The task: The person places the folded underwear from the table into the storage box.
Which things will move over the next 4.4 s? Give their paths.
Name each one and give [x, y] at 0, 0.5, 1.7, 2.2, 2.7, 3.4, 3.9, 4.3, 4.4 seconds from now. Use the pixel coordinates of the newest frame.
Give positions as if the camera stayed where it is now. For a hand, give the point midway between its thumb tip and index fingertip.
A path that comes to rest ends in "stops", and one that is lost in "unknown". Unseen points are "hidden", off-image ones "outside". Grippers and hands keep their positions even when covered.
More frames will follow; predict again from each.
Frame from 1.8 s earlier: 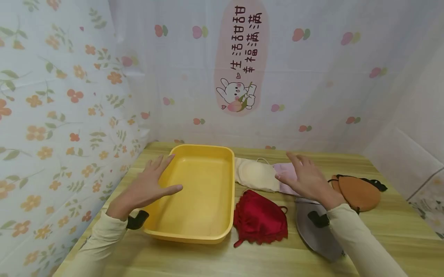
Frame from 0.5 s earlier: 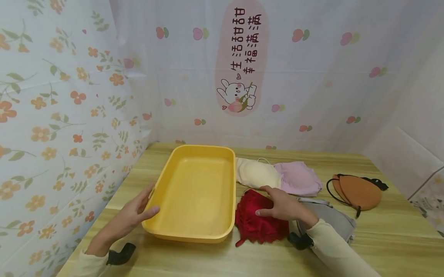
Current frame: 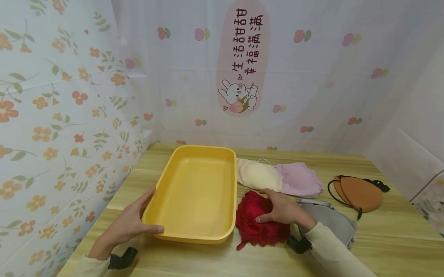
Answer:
red lace bra: [262, 220] [262, 219] [267, 210] [266, 198] [257, 175] [240, 158] [222, 156] [209, 160] [206, 161]
right hand: [259, 207] [260, 208] [268, 192] [272, 179] [265, 154] [251, 140] [234, 140] [219, 144] [216, 146]

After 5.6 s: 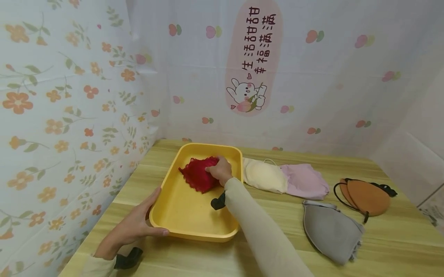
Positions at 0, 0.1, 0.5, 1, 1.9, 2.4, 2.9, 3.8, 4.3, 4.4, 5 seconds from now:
right hand: [212, 164] [211, 164] [209, 166] [209, 159] [247, 143] [261, 157] [266, 166] [265, 170] [269, 165] [270, 165] [274, 158]

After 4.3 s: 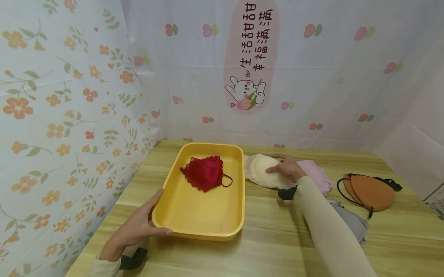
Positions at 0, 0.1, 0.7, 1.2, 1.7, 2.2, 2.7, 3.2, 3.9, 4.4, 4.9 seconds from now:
cream bra: [268, 171] [268, 170] [269, 165] [269, 159] [266, 154] [257, 147] [246, 138] [234, 137] [221, 151] [212, 159] [208, 168]
right hand: [271, 163] [271, 162] [275, 155] [277, 149] [275, 140] [268, 133] [256, 124] [245, 124] [231, 137] [221, 146] [215, 157]

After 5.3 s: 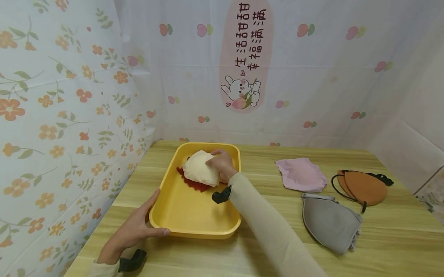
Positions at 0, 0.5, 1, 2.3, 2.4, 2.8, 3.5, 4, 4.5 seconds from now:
right hand: [210, 159] [209, 161] [208, 161] [221, 145] [223, 143] [240, 141] [290, 144] [301, 153] [309, 161]

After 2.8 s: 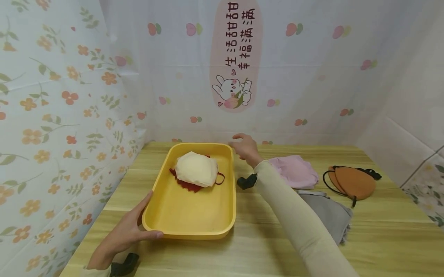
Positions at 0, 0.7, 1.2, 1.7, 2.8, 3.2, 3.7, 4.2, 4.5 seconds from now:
pink bra: [294, 172] [294, 172] [294, 172] [294, 172] [292, 171] [293, 170] [294, 167] [292, 161] [288, 158]
right hand: [233, 140] [281, 142] [293, 151] [301, 158] [300, 169] [301, 163] [303, 157] [300, 148] [296, 146]

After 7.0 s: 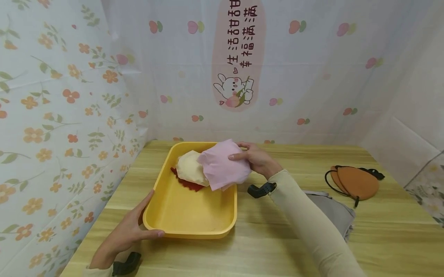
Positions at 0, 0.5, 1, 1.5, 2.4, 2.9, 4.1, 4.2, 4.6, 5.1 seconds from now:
pink bra: [225, 164] [212, 161] [202, 162] [196, 165] stops
right hand: [231, 153] [218, 150] [210, 151] [208, 152] [210, 153] [220, 151] [269, 181] [274, 183] [295, 195] [323, 204]

